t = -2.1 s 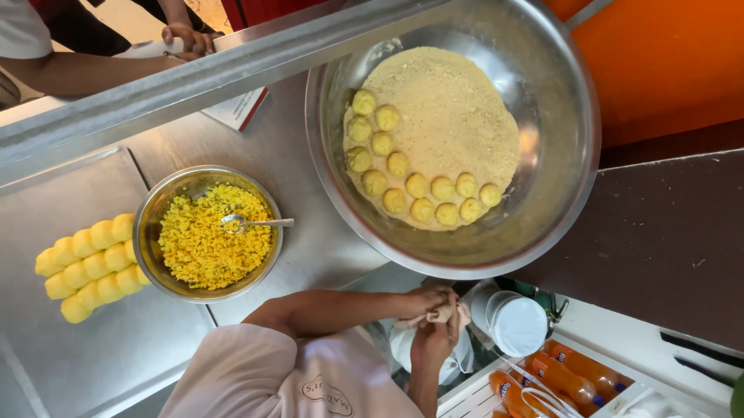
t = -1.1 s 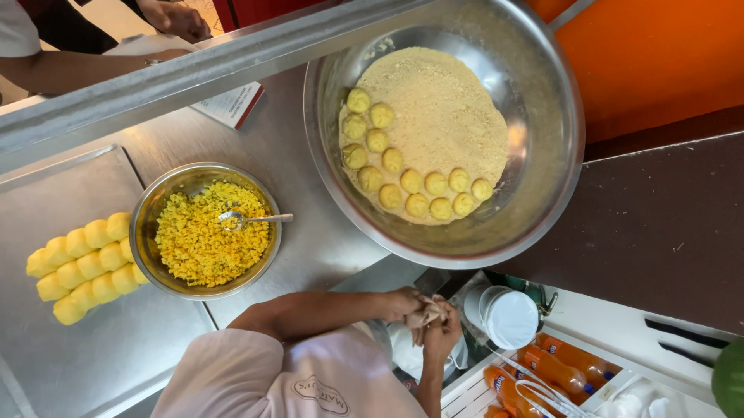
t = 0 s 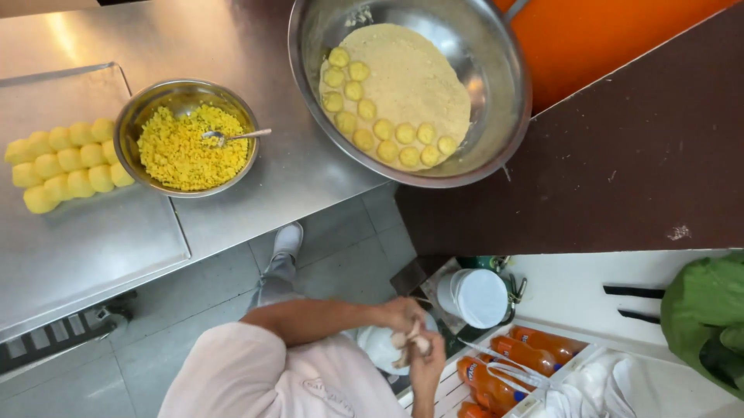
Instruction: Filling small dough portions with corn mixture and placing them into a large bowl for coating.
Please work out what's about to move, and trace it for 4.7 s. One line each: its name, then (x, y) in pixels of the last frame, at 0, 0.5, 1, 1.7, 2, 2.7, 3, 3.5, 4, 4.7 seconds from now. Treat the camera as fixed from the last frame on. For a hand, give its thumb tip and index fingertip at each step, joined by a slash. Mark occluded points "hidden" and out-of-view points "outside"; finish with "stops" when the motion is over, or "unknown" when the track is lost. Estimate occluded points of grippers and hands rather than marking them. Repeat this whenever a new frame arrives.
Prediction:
yellow dough portion: (40, 200) (40, 200) (40, 200) (60, 190) (32, 165) (59, 189) (12, 211) (122, 148) (141, 162) (141, 185)
left hand: (418, 329)/(422, 333) (407, 336)/(417, 328) (251, 241)/(257, 231) (65, 189)/(54, 195) (16, 171)/(8, 167) (64, 181)/(41, 181) (17, 219)/(7, 215) (123, 155)/(113, 131) (152, 171)/(130, 148) (137, 187)/(136, 173)

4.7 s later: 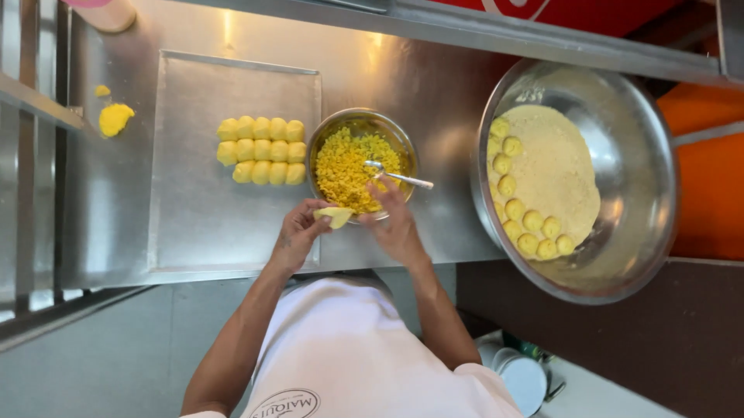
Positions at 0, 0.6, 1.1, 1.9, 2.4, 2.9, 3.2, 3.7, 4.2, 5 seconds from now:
metal spoon: (398, 176) (388, 141) (369, 187) (384, 184) (400, 176) (374, 186) (387, 170) (404, 161) (434, 179) (434, 179)
yellow dough portion: (334, 216) (328, 257) (296, 226) (318, 184) (354, 166) (361, 160) (350, 153) (365, 165) (364, 180) (380, 172)
left hand: (331, 217)/(331, 203) (327, 258)/(316, 239) (296, 226)/(297, 214) (317, 184)/(312, 173) (358, 167)/(348, 157) (363, 167)/(357, 146) (349, 155)/(341, 139) (359, 171)/(355, 150) (361, 185)/(368, 166) (373, 170)/(374, 154)
right hand: (361, 214)/(370, 181) (403, 153)/(398, 152) (378, 181)/(380, 193) (394, 177)/(386, 180) (409, 177)/(402, 174) (360, 211)/(364, 190) (389, 183)/(385, 168) (392, 156)/(393, 148) (360, 182)/(370, 174) (382, 166)/(384, 166)

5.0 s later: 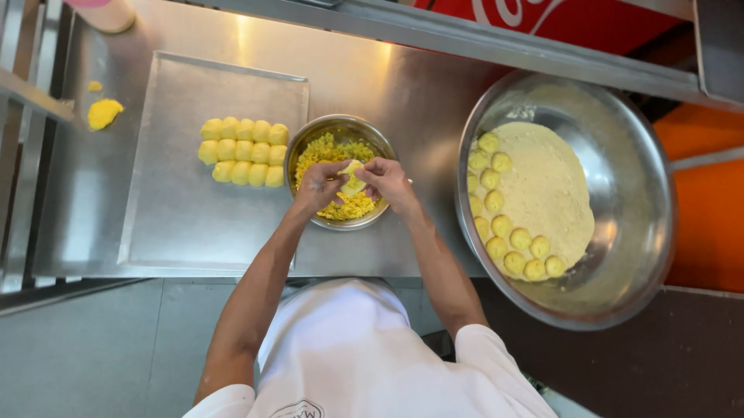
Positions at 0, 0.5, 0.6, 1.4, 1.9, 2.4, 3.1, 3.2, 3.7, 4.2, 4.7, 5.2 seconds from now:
yellow dough portion: (352, 178) (329, 171) (327, 173) (341, 164) (312, 170) (320, 179) (351, 177) (349, 177) (326, 181) (332, 182) (366, 207) (392, 202)
left hand: (347, 176)/(350, 160) (321, 176)/(326, 155) (320, 174)/(327, 155) (342, 171)/(343, 144) (310, 175)/(308, 149) (315, 180)/(321, 160) (349, 179)/(354, 154) (349, 178)/(351, 152) (319, 182)/(333, 160) (319, 187)/(332, 153) (363, 222)/(360, 183) (395, 202)/(395, 187)
right hand: (359, 173)/(362, 173) (337, 179)/(341, 169) (335, 180)/(339, 169) (347, 159)/(354, 159) (338, 205)/(339, 188) (339, 185)/(337, 173) (358, 175)/(358, 172) (353, 177)/(357, 177) (331, 188)/(330, 182) (338, 185)/(338, 180) (368, 197)/(369, 195) (401, 196)/(396, 183)

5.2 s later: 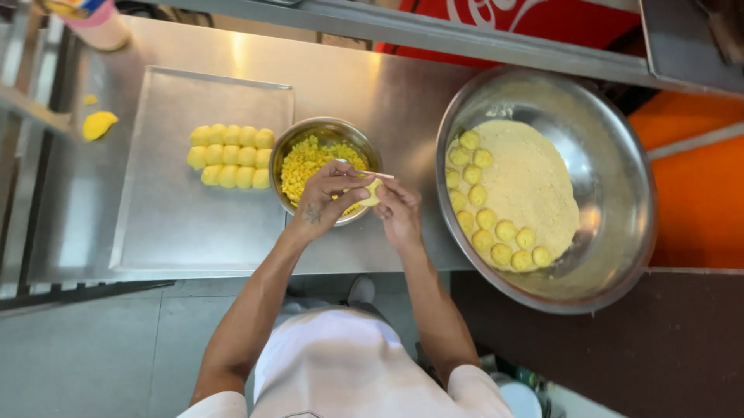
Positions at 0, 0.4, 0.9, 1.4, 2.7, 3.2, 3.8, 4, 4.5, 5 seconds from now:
yellow dough portion: (370, 193) (386, 244) (384, 235) (377, 236) (362, 248) (587, 242) (560, 235) (561, 234) (556, 238) (556, 238)
left hand: (371, 192)/(370, 177) (387, 239)/(388, 237) (380, 242)/(381, 225) (370, 239)/(374, 231) (339, 262)/(350, 246) (422, 249)/(430, 239) (468, 237)/(463, 228) (449, 239)/(445, 229) (260, 265)/(258, 243) (184, 201)/(183, 189)
right hand: (379, 188)/(374, 176) (388, 250)/(384, 236) (383, 242)/(385, 240) (381, 232)/(387, 223) (359, 255)/(364, 243) (582, 241)/(588, 234) (564, 234)/(555, 230) (564, 227)/(558, 226) (341, 245)/(341, 236) (317, 253)/(319, 255)

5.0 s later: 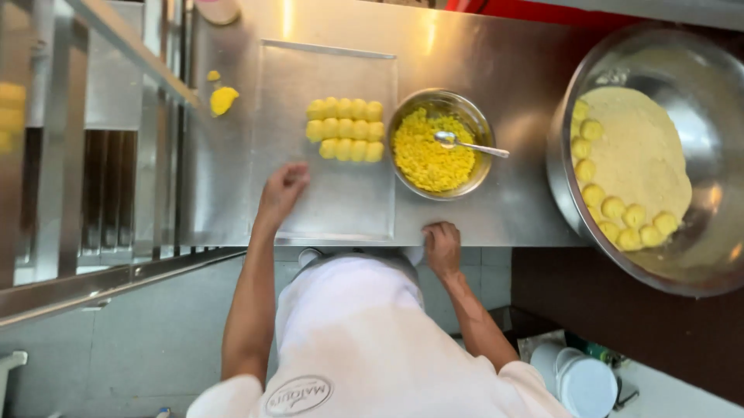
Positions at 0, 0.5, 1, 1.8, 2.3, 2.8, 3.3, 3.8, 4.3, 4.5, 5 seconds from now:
metal spoon: (470, 145) (470, 145) (469, 144) (484, 131) (465, 134) (466, 137) (466, 137) (469, 124) (442, 137) (447, 149) (450, 149)
yellow dough portion: (315, 130) (315, 126) (368, 97) (446, 162) (402, 200) (395, 186) (438, 188) (386, 200) (371, 204) (386, 200) (398, 171)
left hand: (307, 179)/(304, 167) (322, 121)/(316, 122) (375, 98)/(365, 73) (455, 168)/(449, 147) (399, 204)/(394, 193) (399, 190)/(393, 175) (438, 185)/(439, 181) (386, 202)/(379, 192) (369, 204)/(366, 192) (384, 199)/(380, 188) (399, 172)/(395, 159)
right hand: (426, 230)/(426, 231) (455, 167)/(446, 163) (479, 154)/(476, 150) (449, 165)/(453, 156) (474, 141)/(478, 142) (404, 198)/(403, 168) (438, 185)/(440, 186) (478, 133)/(476, 133) (449, 133)/(456, 146) (452, 145)/(451, 152) (462, 147)/(457, 149)

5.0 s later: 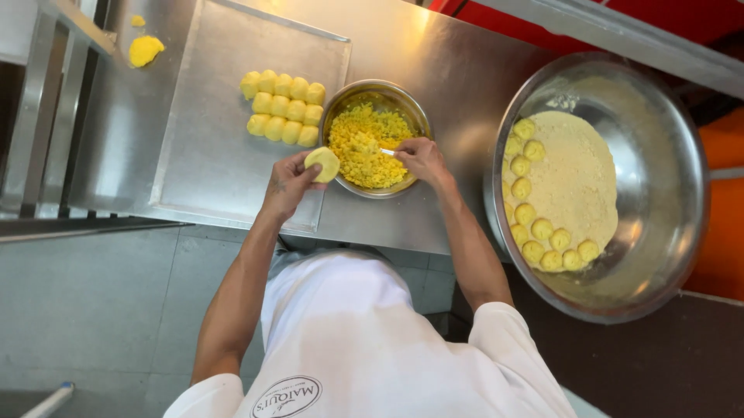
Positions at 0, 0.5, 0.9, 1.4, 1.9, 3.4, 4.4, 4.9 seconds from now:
metal spoon: (387, 151) (405, 156) (382, 156) (404, 140) (406, 148) stops
yellow dough portion: (322, 165) (374, 139) (379, 135) (368, 122) (365, 134) (376, 137) (417, 118) (440, 202)
left hand: (322, 166)/(322, 152) (381, 146)/(378, 137) (379, 142)/(376, 121) (361, 127)/(364, 106) (359, 135)/(368, 115) (359, 144)/(376, 120) (418, 122)/(417, 87) (388, 158)/(407, 145)
right hand: (399, 151)/(395, 153) (411, 174)/(409, 170) (367, 188)/(381, 168) (418, 150)/(416, 144) (369, 140)/(372, 137) (376, 141)/(382, 140) (412, 133)/(420, 117) (445, 210)/(441, 205)

